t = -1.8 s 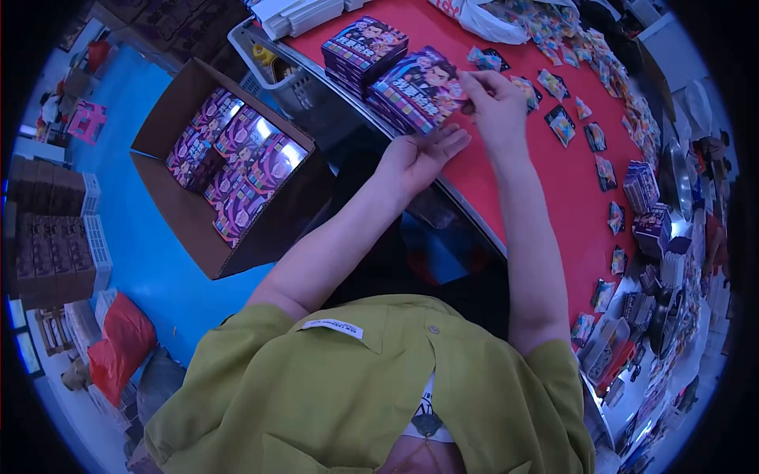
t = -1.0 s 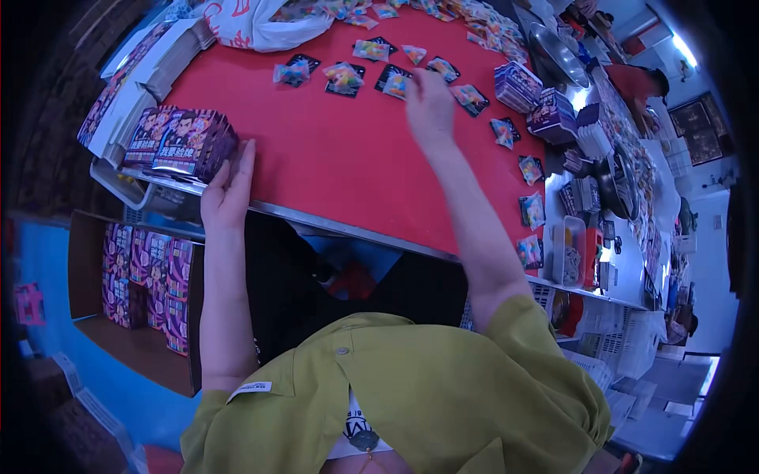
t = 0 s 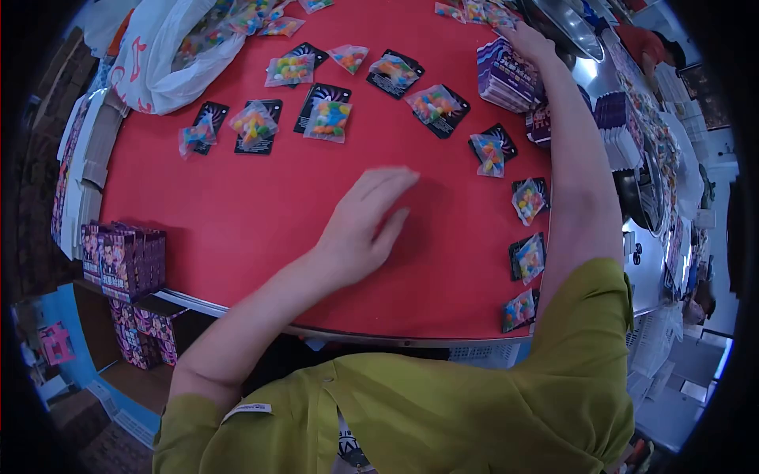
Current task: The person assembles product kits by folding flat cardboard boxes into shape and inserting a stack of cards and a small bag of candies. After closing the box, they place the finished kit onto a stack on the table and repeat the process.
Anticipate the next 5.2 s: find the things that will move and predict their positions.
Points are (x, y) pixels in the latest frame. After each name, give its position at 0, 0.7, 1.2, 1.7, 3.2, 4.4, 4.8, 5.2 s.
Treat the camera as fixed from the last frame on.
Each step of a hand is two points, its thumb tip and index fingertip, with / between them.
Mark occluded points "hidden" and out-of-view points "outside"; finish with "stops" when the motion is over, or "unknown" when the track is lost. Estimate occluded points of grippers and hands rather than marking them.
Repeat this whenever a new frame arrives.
stack of flat purple boxes: (509, 75) (502, 83) (492, 132) (471, 185) (476, 234) stops
black cards with candy bag: (491, 150) hidden hidden (360, 263) (348, 285) stops
purple printed kit box: hidden hidden hidden hidden (348, 382) (404, 355) (435, 352) (443, 333)
left hand: (398, 215)/(416, 177) (507, 167)/(508, 152) (408, 240)/(414, 219) (358, 265)/(346, 226) (355, 380)/(373, 338) (402, 311)/(406, 294) (402, 356)/(421, 337) (422, 320)/(435, 319)
right hand: (501, 26)/(516, 24) (487, 48)/(489, 46) (484, 76)/(496, 76) (451, 113)/(484, 93) (358, 390)/(362, 340) (441, 366)/(441, 354) (441, 350)/(456, 328) (483, 333)/(475, 309)

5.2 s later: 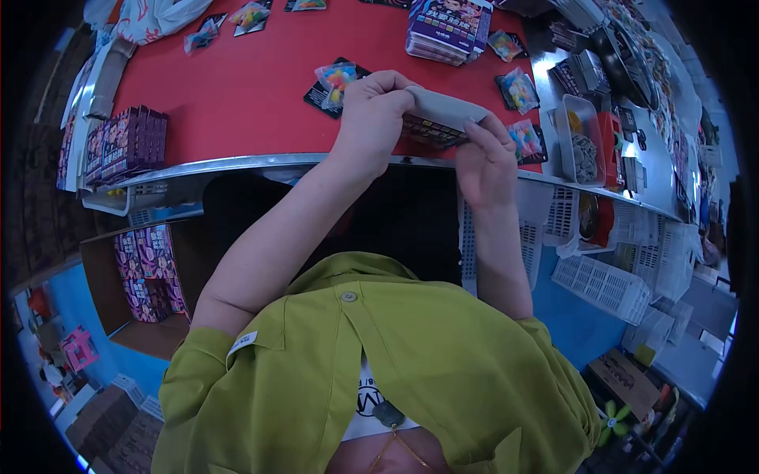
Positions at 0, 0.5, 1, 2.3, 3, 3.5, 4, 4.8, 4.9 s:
black cards with candy bag: (336, 85) (336, 85) (336, 85) (329, 90) (307, 60) (299, 59) (285, 84) (298, 103) (295, 102)
purple printed kit box: (439, 118) (432, 128) (425, 128) (246, 136) (276, 160) (262, 152) (267, 151) (278, 142) (266, 140)
left hand: (410, 98)/(423, 94) (418, 134)/(429, 106) (430, 123)/(430, 111) (262, 112)/(276, 104) (292, 136)/(329, 126) (282, 149)/(322, 107) (280, 162)/(325, 115) (315, 186)/(326, 109) (321, 173)/(330, 105)
right hand: (482, 117)/(466, 97) (455, 137)/(457, 116) (455, 134)/(456, 118) (332, 81)/(364, 68) (315, 48)/(325, 19) (319, 48)/(313, 20) (318, 61)/(315, 30) (326, 82)/(290, 77) (326, 98)/(295, 93)

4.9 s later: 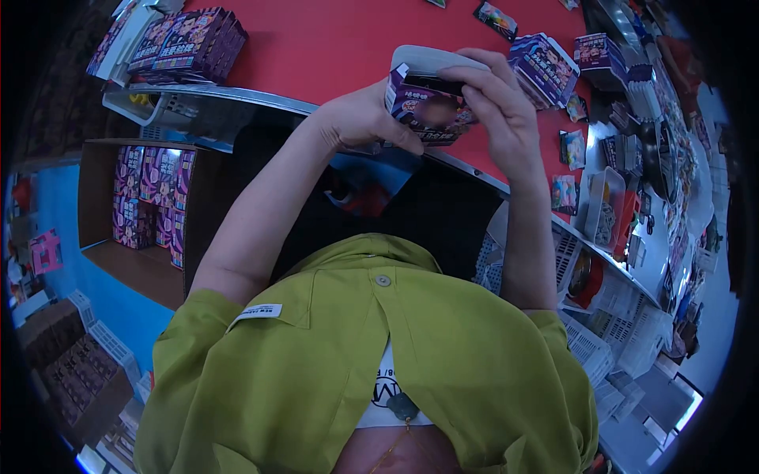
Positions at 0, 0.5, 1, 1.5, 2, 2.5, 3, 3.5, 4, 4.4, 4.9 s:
purple printed kit box: (433, 104) (422, 108) (425, 108) (424, 113) (425, 114) (265, 53) (257, 59) stops
purple printed kit box: hidden hidden hidden hidden hidden hidden hidden (451, 122) (436, 123) (436, 140) (450, 159)
left hand: (426, 155)/(447, 98) (408, 82)/(420, 79) (412, 87)/(431, 75) (420, 98)/(424, 88) (423, 113)/(424, 81) (284, 54)/(287, 35) (341, 52)/(330, 10) (458, 123)/(475, 93) (425, 86)/(406, 65) (430, 85)/(428, 91) (452, 107)/(449, 100)
right hand: (473, 95)/(449, 76) (446, 111)/(444, 96) (459, 106)/(459, 84) (448, 116)/(447, 97) (443, 108)/(441, 90) (541, 51)/(550, 41) (551, 36)/(565, 38) (469, 74)/(486, 51) (472, 122)/(467, 102) (473, 133)/(467, 107) (467, 186)/(476, 162)

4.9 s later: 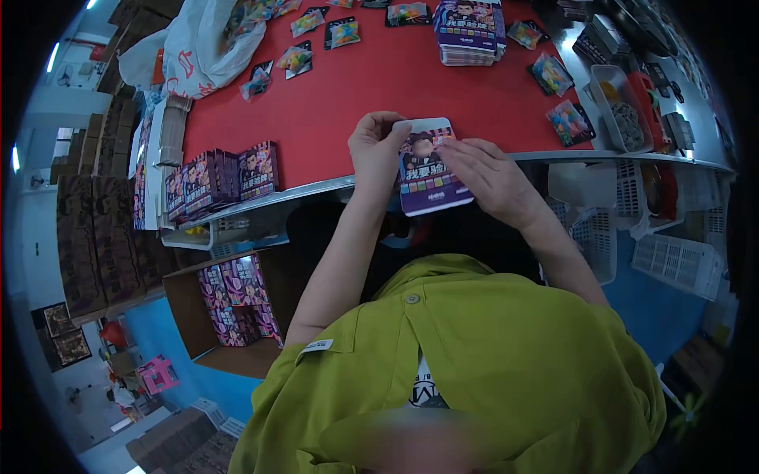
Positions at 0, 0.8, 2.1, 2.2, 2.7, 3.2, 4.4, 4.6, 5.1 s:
purple printed kit box: (429, 167) (421, 126) (423, 133) (430, 124) (502, 128) (537, 129) (379, 125) (367, 130) (378, 131)
left hand: (406, 123)/(402, 118) (405, 109)/(410, 88) (397, 119)/(397, 103) (358, 115)/(371, 116) (500, 112)/(506, 98) (538, 112)/(535, 110) (404, 133)/(407, 83) (361, 117)/(377, 100) (362, 118)/(372, 101)
right hand: (457, 181)/(444, 158) (448, 114)/(442, 93) (447, 137)/(443, 125) (460, 135)/(459, 119) (559, 116)/(597, 100) (571, 122)/(592, 101) (403, 126)/(378, 112) (394, 135)/(372, 119) (416, 111)/(399, 91)

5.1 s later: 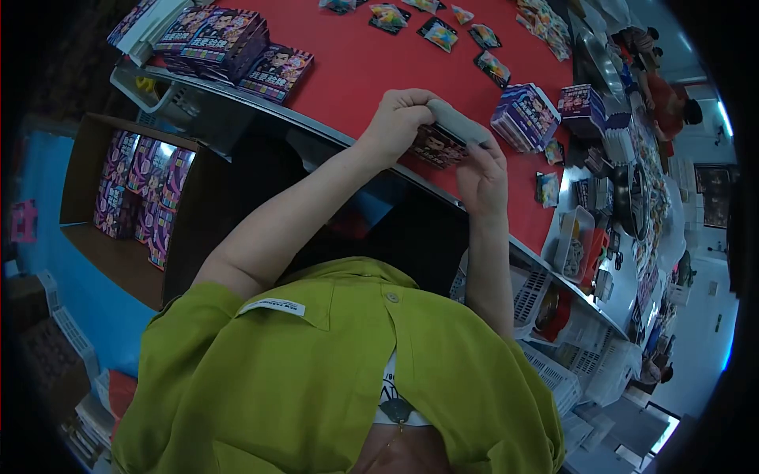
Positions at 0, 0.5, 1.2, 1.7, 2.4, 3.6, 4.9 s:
purple printed kit box: (444, 136) (440, 144) (442, 137) (294, 65) (272, 67) stops
purple printed kit box: hidden hidden hidden hidden (518, 109) (469, 158) (456, 154)
left hand: (432, 115)/(451, 110) (439, 134)/(445, 124) (441, 156)/(455, 112) (316, 74)/(320, 38) (351, 58)/(353, 25) (428, 122)/(414, 109) (446, 138)/(468, 142)
right hand: (472, 145)/(470, 121) (459, 151)/(467, 135) (454, 136)/(460, 117) (524, 97)/(544, 92) (524, 92)/(551, 72) (478, 170)/(489, 160) (477, 166)/(482, 150)

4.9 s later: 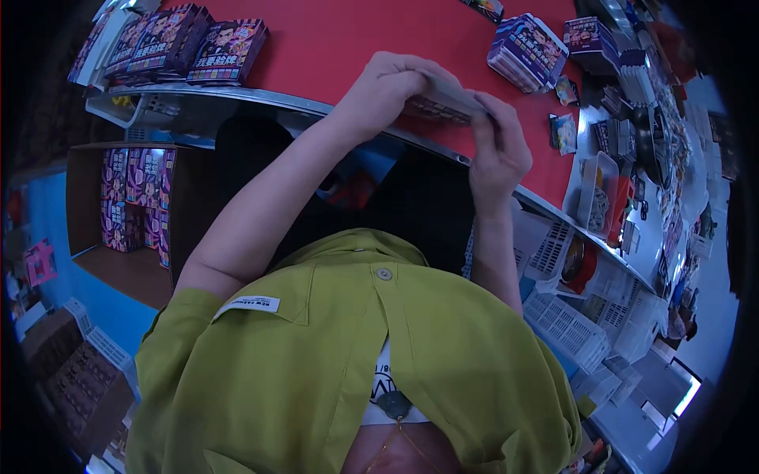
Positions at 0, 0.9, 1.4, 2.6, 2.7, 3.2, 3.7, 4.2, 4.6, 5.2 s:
purple printed kit box: (444, 102) (449, 104) (475, 100) (451, 98) (449, 100) (446, 103) (494, 102) (489, 136) (475, 135) (466, 144)
left hand: (427, 86)/(457, 86) (431, 98)/(437, 78) (424, 81)/(415, 106) (431, 69)/(439, 59) (433, 72)/(443, 62) (433, 88)/(444, 73) (423, 72)/(435, 93) (499, 146)/(505, 112) (486, 157)/(495, 121) (478, 154)/(486, 131)
right hand: (472, 114)/(476, 94) (468, 109)/(467, 89) (504, 127)/(520, 110) (474, 106)/(469, 87) (475, 108)/(472, 89) (468, 117)/(474, 94) (509, 134)/(531, 123) (546, 130)/(587, 130) (546, 127)/(580, 133) (552, 128)/(585, 135)

